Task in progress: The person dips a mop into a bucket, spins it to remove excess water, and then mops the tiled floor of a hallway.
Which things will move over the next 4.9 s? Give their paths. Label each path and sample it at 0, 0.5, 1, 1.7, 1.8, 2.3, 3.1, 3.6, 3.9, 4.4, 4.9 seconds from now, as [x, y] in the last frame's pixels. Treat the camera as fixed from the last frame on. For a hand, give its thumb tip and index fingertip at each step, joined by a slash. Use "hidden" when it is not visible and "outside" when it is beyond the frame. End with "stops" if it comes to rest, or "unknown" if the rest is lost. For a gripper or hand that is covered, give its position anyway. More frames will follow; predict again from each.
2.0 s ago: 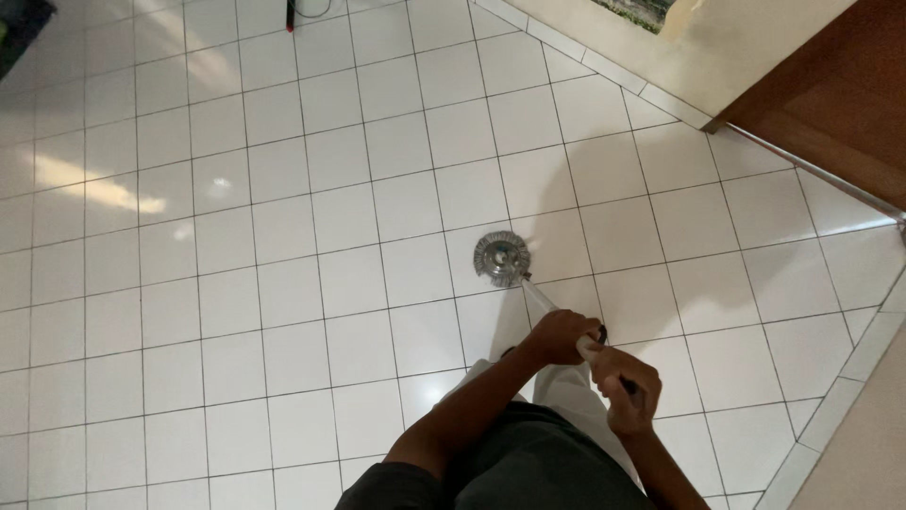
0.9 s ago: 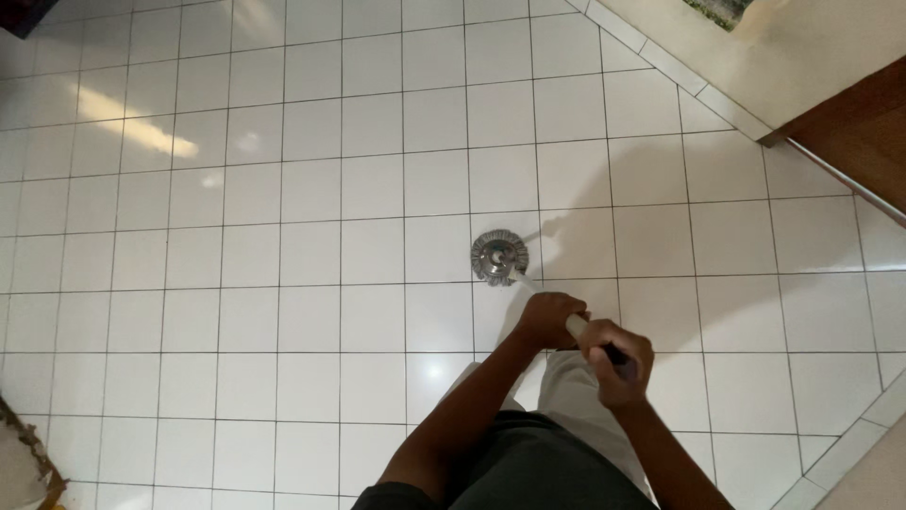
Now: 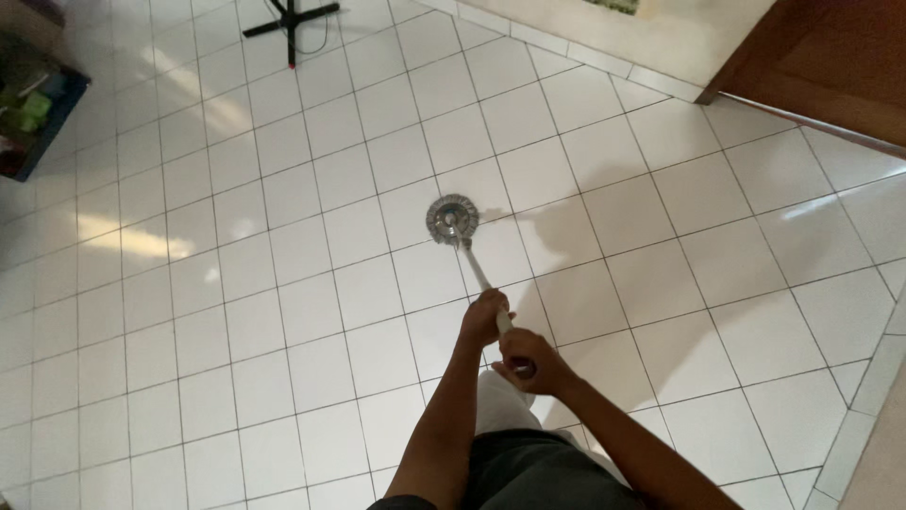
spin mop with round grey head: [474, 266] [621, 402] [650, 434] [590, 241] [588, 238] [563, 226] [642, 281] [636, 285] [637, 366] outside [649, 466]
left hand: [514, 315]/[504, 311] [651, 454]/[647, 433] [666, 496]/[664, 484] [604, 320]/[593, 306] [620, 317]/[599, 304] [597, 290]/[585, 290] [674, 357]/[652, 347] [620, 343]/[615, 337] [613, 436]/[615, 422] outside outside/[615, 501]
right hand: [493, 369]/[514, 364] [669, 509]/outside outside [609, 339]/[613, 350] [619, 330]/[620, 343] [595, 308]/[599, 317] [689, 353]/[681, 367] [602, 383]/[613, 387] [601, 500]/outside outside outside

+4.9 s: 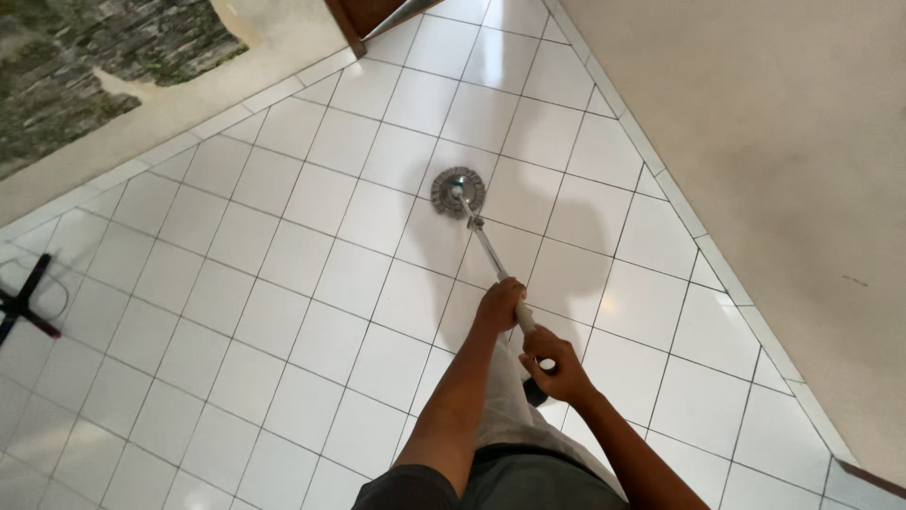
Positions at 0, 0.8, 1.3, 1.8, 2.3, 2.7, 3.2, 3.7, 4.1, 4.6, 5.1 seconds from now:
spin mop with round grey head: [490, 252] [572, 287] [563, 218] [552, 140] [587, 158] [593, 110] outside outside outside outside outside
left hand: [529, 309]/[521, 299] [617, 337]/[606, 336] [595, 273]/[583, 274] [574, 219]/[575, 205] [620, 242]/[613, 231] [625, 197]/[626, 189] [633, 79]/[638, 54] [722, 28]/[702, 30] [737, 29]/[724, 26] [671, 37]/[662, 34] [687, 13]/[670, 30]
right hand: [522, 356]/[531, 362] [653, 360]/[632, 377] [616, 283]/[607, 302] [577, 216]/[589, 221] [652, 178]/[630, 214] [648, 152]/[653, 179] [667, 38]/[669, 50] outside outside outside outside

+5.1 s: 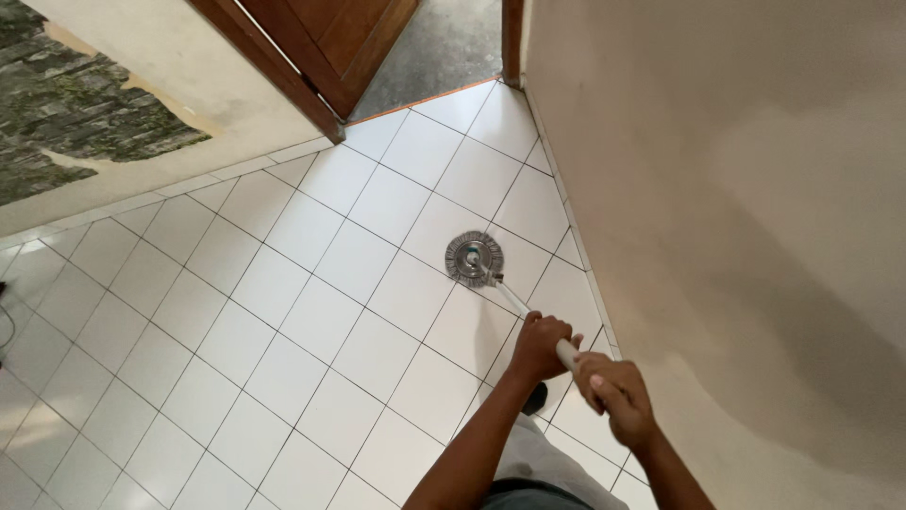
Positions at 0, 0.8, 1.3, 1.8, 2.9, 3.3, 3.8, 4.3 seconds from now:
spin mop with round grey head: [514, 300] [453, 332] [456, 453] [449, 489] outside outside outside outside
left hand: [583, 338]/[565, 347] [528, 359]/[508, 366] [528, 456]/[516, 464] outside outside outside outside outside
right hand: [597, 374]/[602, 406] [509, 420]/[525, 436] outside outside outside outside outside outside

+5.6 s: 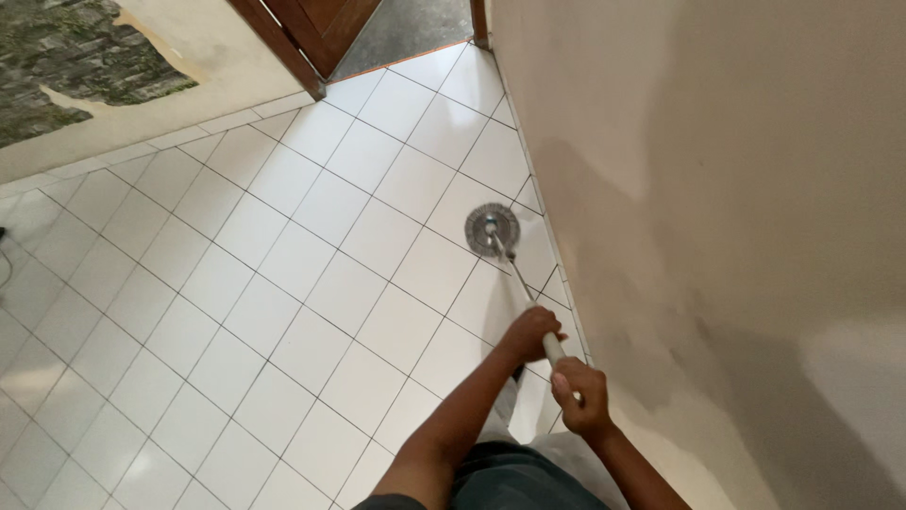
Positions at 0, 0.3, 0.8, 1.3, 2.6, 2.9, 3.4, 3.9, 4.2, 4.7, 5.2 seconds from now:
spin mop with round grey head: [521, 283] [530, 278] [611, 450] [599, 417] [548, 308] [540, 318] [546, 327] outside [646, 509] [590, 446] outside
left hand: [566, 337]/[551, 337] [547, 323]/[549, 305] [672, 488]/[653, 481] [643, 455]/[644, 449] [608, 365]/[602, 355] [593, 376]/[583, 372] [598, 369]/[585, 354] outside outside [641, 492]/[619, 474] outside
right hand: [557, 372]/[562, 394] [560, 366]/[564, 379] outside outside [650, 338]/[645, 384] [624, 408]/[627, 441] [611, 398]/[618, 426] outside outside outside outside

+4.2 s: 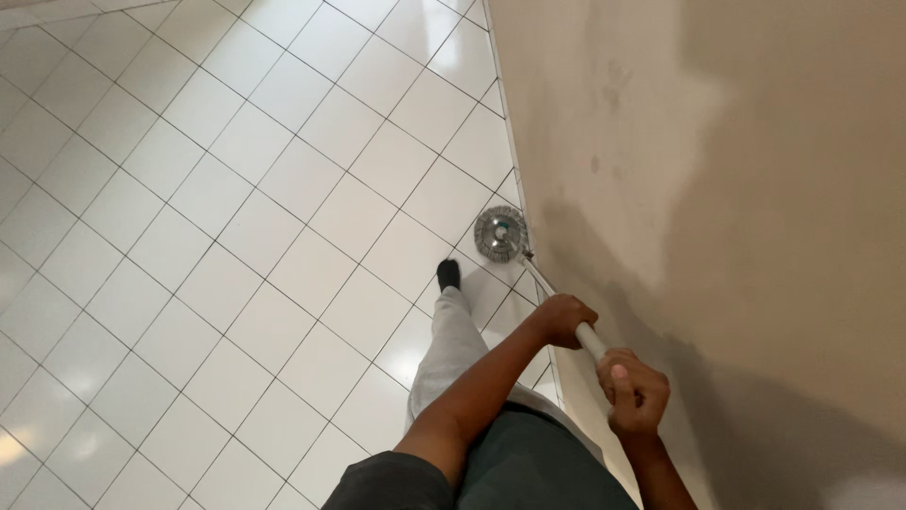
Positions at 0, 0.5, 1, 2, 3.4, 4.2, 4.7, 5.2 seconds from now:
spin mop with round grey head: [541, 279] [501, 240] [421, 272] [379, 302] [376, 190] [448, 269] [445, 253] [522, 335]
left hand: [585, 340]/[581, 330] [547, 304]/[530, 291] [483, 305]/[471, 310] [448, 319]/[438, 330] [433, 249]/[429, 230] [520, 294]/[500, 298] [482, 310]/[484, 282] [573, 375]/[572, 359]
right hand: [621, 361]/[618, 397] [536, 327]/[540, 356] [481, 341]/[484, 372] [421, 378]/[437, 384] [422, 249]/[434, 270] [499, 314]/[512, 348] [481, 336]/[487, 350] [588, 385]/[588, 424]

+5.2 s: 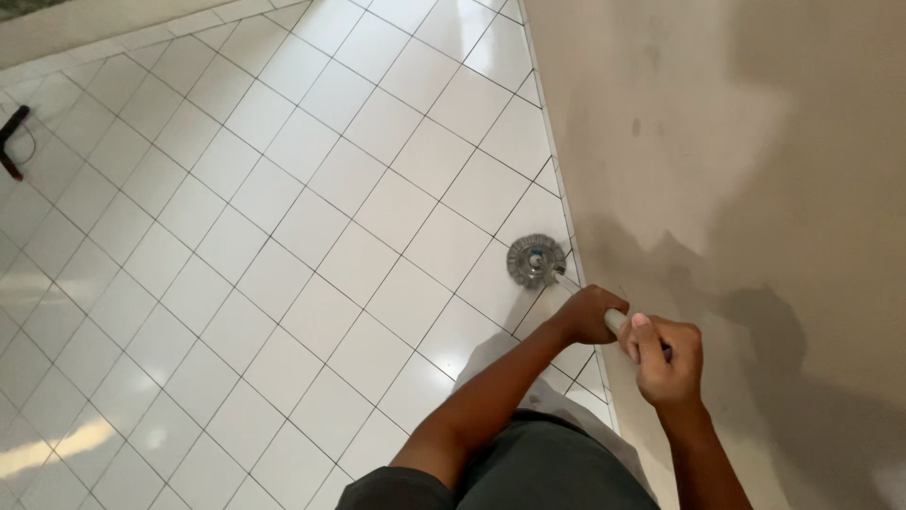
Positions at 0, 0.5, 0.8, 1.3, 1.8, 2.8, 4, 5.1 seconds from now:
spin mop with round grey head: [569, 286] [564, 271] [539, 262] [474, 439] [404, 434] [482, 483] [237, 348] [258, 347]
left hand: [621, 333]/[620, 318] [602, 320]/[590, 316] [561, 327]/[550, 317] [540, 465]/[531, 458] [447, 450]/[441, 423] [553, 508]/[546, 495] [313, 349]/[302, 361] [341, 356]/[333, 353]
right hand: [639, 314]/[640, 356] [605, 343]/[604, 361] [550, 357]/[553, 373] outside outside outside [270, 398]/[286, 405] [259, 411]/[277, 418]

